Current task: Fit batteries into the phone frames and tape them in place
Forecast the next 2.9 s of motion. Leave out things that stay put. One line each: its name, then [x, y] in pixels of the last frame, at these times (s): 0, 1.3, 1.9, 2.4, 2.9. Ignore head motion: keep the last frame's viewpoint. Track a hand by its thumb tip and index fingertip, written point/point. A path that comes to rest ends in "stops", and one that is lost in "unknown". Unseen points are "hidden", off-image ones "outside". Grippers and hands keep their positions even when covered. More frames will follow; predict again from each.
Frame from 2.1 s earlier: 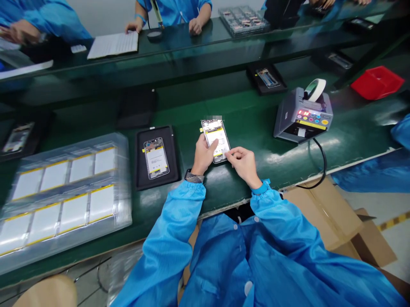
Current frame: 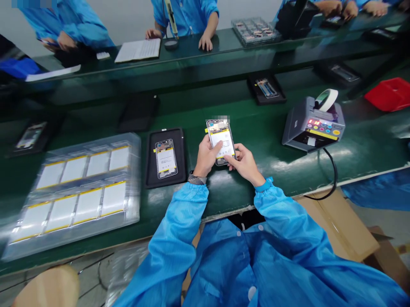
phone frame with white battery: [221, 142] [192, 127] [113, 113] [110, 118] [110, 118]
left hand: [226, 141]/[220, 135] [193, 131]/[184, 123] [117, 109]/[114, 114] [121, 114]/[115, 114] [83, 196]/[84, 190]
right hand: [223, 155]/[230, 152] [222, 144]/[222, 145] [225, 146]/[225, 151] [226, 147]/[228, 151] [241, 113]/[242, 116]

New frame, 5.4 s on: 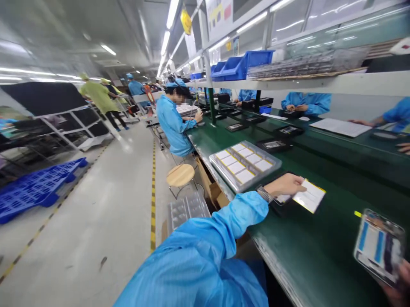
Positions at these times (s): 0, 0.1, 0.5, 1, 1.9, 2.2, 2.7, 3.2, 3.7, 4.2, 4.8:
open phone frame: hidden hidden [368, 238] [359, 231] [366, 243] [358, 243] [357, 247] [358, 247] [359, 246] [355, 248] [375, 260]
white battery with yellow edges: [309, 195] [335, 211] [357, 232] [356, 233] [364, 245] [356, 245] [355, 250] [355, 250] [355, 249] [354, 251] [373, 263]
left hand: [302, 188]/[305, 189] [326, 203]/[331, 205] [354, 226]/[352, 217] [352, 227]/[350, 217] [371, 245]/[353, 229] [372, 238]/[360, 240] [371, 242]/[362, 242] [370, 243]/[364, 241] [374, 244]/[364, 241] [371, 244]/[360, 243] [386, 261]/[380, 251]

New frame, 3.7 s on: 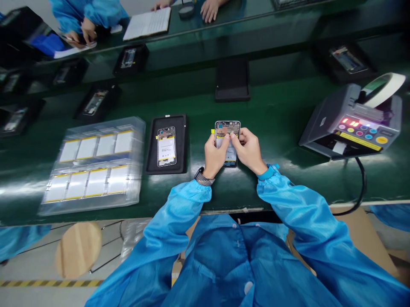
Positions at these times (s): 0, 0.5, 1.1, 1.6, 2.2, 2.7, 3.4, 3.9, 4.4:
open phone frame: [227, 143] [227, 146] [236, 143] [228, 142] stops
white battery with yellow edges: [227, 148] [228, 150] [237, 148] [229, 145] stops
small piece of white tape: [339, 148] [339, 148] [339, 148] [339, 148] [337, 148] [338, 149] [238, 158] stops
left hand: [230, 135]/[227, 136] [230, 135]/[227, 139] [238, 142]/[235, 134] [230, 138]/[227, 133] stops
right hand: [229, 134]/[232, 139] [229, 135]/[232, 139] [236, 127]/[238, 132] [342, 145]/[343, 155] [339, 147]/[339, 154] [338, 152]/[339, 155] [237, 156]/[243, 160] stops

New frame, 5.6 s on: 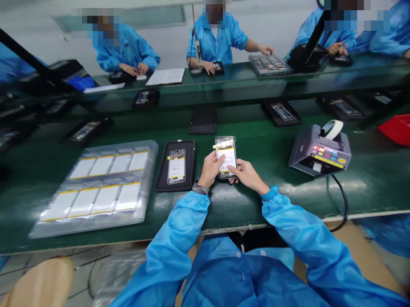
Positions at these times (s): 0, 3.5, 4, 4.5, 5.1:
open phone frame: [226, 158] [182, 119] stops
open phone frame: [282, 112] [234, 137] [221, 154] [224, 151] [236, 159]
white battery with yellow edges: [226, 160] [181, 121] stops
white battery with yellow edges: hidden [213, 150] [220, 156] [223, 155] [234, 164]
left hand: [229, 155]/[226, 151] [211, 147]/[209, 147] [221, 152]/[216, 152] [221, 154]/[213, 152] [236, 160]/[232, 161]
right hand: [225, 168]/[229, 168] [240, 142]/[240, 143] [228, 160]/[230, 158] [229, 160]/[231, 158] [238, 152]/[238, 154]

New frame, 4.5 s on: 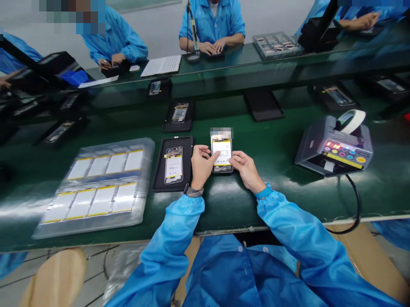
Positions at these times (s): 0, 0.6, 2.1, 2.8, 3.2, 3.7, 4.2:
open phone frame: [222, 151] [234, 159] [228, 162] stops
white battery with yellow edges: [222, 153] [234, 163] [228, 166] stops
left hand: [220, 152]/[211, 150] [236, 159]/[232, 159] [229, 157]/[228, 159] stops
right hand: [229, 160]/[231, 156] [238, 150]/[239, 152] [231, 156]/[234, 159] [232, 158]/[233, 156] [234, 158]/[234, 158] stops

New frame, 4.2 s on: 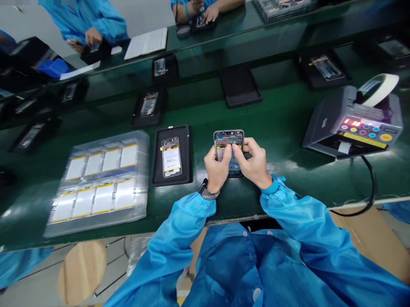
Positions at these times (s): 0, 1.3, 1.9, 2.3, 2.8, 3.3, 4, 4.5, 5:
open phone frame: [229, 152] [231, 150] [230, 147] [230, 147] [231, 147] [230, 147] [230, 147] [229, 146] [219, 140]
white battery with yellow edges: [230, 157] [232, 153] [230, 150] [231, 150] [232, 149] [232, 149] [231, 150] [230, 149] [220, 143]
small piece of white tape: [344, 148] [344, 148] [344, 148] [344, 150] [252, 162] [238, 161] [238, 162] hidden hidden
left hand: [231, 145]/[230, 148] [235, 145]/[232, 143] [237, 150]/[231, 141] [238, 150]/[231, 142] [238, 150]/[231, 142] [238, 149]/[231, 141] [238, 150]/[231, 142] [236, 151]/[231, 139] [227, 145]/[219, 136]
right hand: [233, 148]/[235, 147] [325, 140]/[324, 146] [344, 146]/[344, 154] [343, 147]/[346, 155] [256, 162]/[258, 166] [238, 160]/[243, 164] [239, 162]/[247, 163] [233, 153]/[241, 158] [221, 151]/[229, 151]

